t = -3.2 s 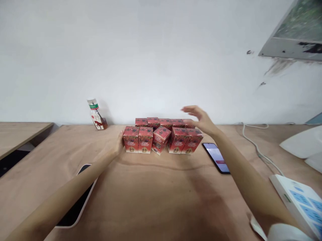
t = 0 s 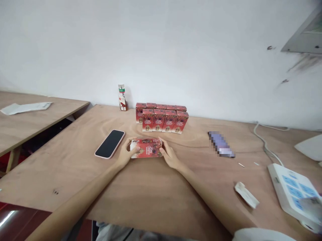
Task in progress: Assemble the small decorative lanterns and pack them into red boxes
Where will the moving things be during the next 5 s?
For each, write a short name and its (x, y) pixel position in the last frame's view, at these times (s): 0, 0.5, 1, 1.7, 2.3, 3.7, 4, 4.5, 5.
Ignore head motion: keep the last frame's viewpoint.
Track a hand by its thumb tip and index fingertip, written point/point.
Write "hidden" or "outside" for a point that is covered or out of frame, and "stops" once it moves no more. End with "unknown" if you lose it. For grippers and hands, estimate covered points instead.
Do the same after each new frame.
red lantern box: (146, 148) (153, 143) (155, 145) (161, 138) (142, 130) (137, 134) (136, 133) (137, 133) (134, 133)
small red lantern: hidden hidden hidden (177, 130) (192, 134) (183, 148) stops
left hand: (142, 148)/(138, 139) (147, 139)/(146, 139) (148, 142)/(144, 137) (153, 151)/(149, 138) (146, 139)/(139, 135) (139, 135)/(141, 134) (140, 136)/(140, 133) (140, 136)/(138, 133) (132, 131)/(137, 130)
right hand: (161, 148)/(158, 138) (177, 139)/(174, 135) (166, 144)/(165, 144) (180, 125)/(182, 125) (201, 119)/(199, 120) (144, 147)/(144, 144) (144, 146)/(146, 146) (143, 146)/(146, 147) (140, 152)/(138, 146)

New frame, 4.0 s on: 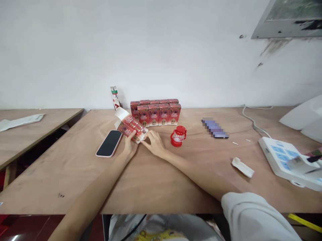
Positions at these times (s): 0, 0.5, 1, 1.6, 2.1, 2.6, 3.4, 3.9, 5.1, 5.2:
red lantern box: (132, 127) (133, 126) (130, 127) hidden hidden (105, 115) stops
small red lantern: (179, 136) (179, 136) (179, 136) (179, 136) (179, 136) (179, 136) (179, 136) (155, 148) (149, 148) (146, 147)
left hand: (137, 130)/(136, 129) (137, 130)/(134, 129) (128, 127)/(133, 126) unknown
right hand: (142, 140)/(144, 140) (141, 140)/(144, 141) (139, 145)/(136, 141) (146, 142)/(143, 130) (144, 143)/(141, 136) (144, 144)/(140, 137) (165, 139)/(161, 129) (154, 152)/(158, 137) (161, 143)/(163, 147) (159, 144)/(161, 148)

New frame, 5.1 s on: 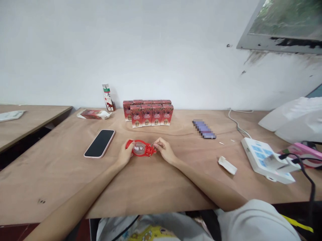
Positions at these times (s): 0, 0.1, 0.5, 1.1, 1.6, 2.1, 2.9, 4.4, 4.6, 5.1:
small red lantern: (141, 149) (139, 148) (129, 141) (137, 150) (139, 153) (139, 151) (135, 148) (137, 151) (137, 151) (136, 148)
thin wire lantern handle: (153, 149) (151, 150) (170, 133) (167, 134) (163, 136) stops
small white battery cover: hidden hidden (120, 139) (139, 150) (143, 154) (143, 152) (139, 149) (141, 151) (141, 151) (143, 147)
left hand: (136, 142)/(134, 145) (134, 141)/(132, 144) (129, 137)/(121, 133) (137, 149)/(141, 144) (143, 151)/(147, 148) (139, 150)/(144, 145) (134, 148)/(140, 144) (138, 149)/(142, 143) (137, 150)/(142, 143) (135, 147)/(138, 142)
right hand: (153, 143)/(156, 147) (151, 145)/(153, 148) (172, 130)/(171, 133) (161, 141)/(159, 143) (147, 153)/(146, 155) (151, 149)/(151, 152) (159, 135)/(157, 137) (144, 153)/(140, 153) (143, 154)/(140, 153) (147, 149)/(144, 151)

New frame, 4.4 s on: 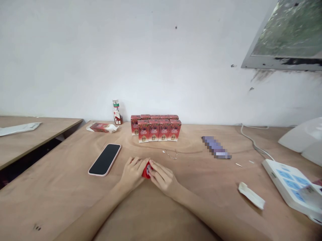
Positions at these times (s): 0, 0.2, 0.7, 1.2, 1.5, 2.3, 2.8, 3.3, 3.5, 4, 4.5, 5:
small red lantern: (145, 169) (145, 170) (143, 166) (142, 166) (149, 176) (149, 171) stops
small white battery cover: (149, 170) (150, 170) (151, 166) (168, 164) (177, 164) stops
left hand: (146, 168)/(150, 160) (145, 168)/(150, 161) (142, 164)/(146, 159) (143, 167)/(145, 158) (149, 173)/(153, 165) (150, 173)/(149, 164) (149, 170)/(147, 163) (152, 173)/(148, 160) stops
right hand: (152, 173)/(149, 173) (152, 174)/(148, 173) (156, 169)/(152, 170) (168, 163)/(168, 163) (155, 175)/(154, 175) (156, 171)/(153, 172) (157, 167)/(154, 167) (157, 168)/(155, 170) (157, 169)/(155, 172) (157, 169)/(157, 173) (158, 168)/(157, 172) (158, 168)/(156, 171)

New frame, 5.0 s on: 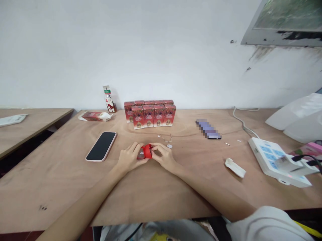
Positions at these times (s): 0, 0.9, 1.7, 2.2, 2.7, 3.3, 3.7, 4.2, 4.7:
red lantern box: (138, 117) (138, 117) (138, 117) (138, 117) (138, 117) (138, 117) (138, 117) (137, 117) (141, 108)
small red lantern: (144, 152) (143, 149) (133, 143) (131, 144) (127, 137) (130, 124) (130, 128) stops
left hand: (146, 156)/(143, 147) (146, 153)/(141, 145) (134, 146)/(132, 137) (131, 145)/(138, 139) (130, 139)/(135, 138) (137, 135)/(145, 135) (144, 144)/(148, 142) (149, 150)/(150, 141) (150, 149)/(150, 141)
right hand: (152, 151)/(150, 154) (153, 146)/(153, 148) (153, 150)/(151, 148) (145, 159)/(143, 148) (142, 155)/(141, 149) (152, 144)/(152, 143) (152, 124)/(152, 124) (142, 115)/(137, 110) (148, 109)/(147, 92)

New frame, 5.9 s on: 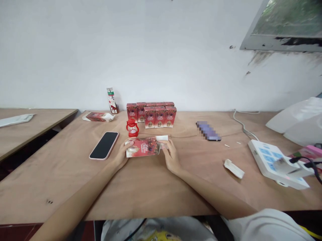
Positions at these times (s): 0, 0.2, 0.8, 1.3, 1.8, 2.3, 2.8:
red lantern box: (143, 147) (142, 146) (144, 148) (106, 127) (101, 128) (102, 131) (104, 129)
small gold lantern: hidden hidden hidden (147, 118) (147, 132) stops
left hand: (135, 142)/(136, 138) (132, 140)/(134, 138) (136, 147)/(136, 140) (94, 129)/(102, 129) (107, 130)/(108, 129) (116, 134)/(115, 131) (114, 131)/(115, 129)
right hand: (163, 145)/(158, 142) (160, 145)/(158, 150) (158, 148)/(157, 151) (160, 111)/(161, 113) (148, 121)/(145, 122) (120, 138)/(121, 129) (119, 141)/(120, 139)

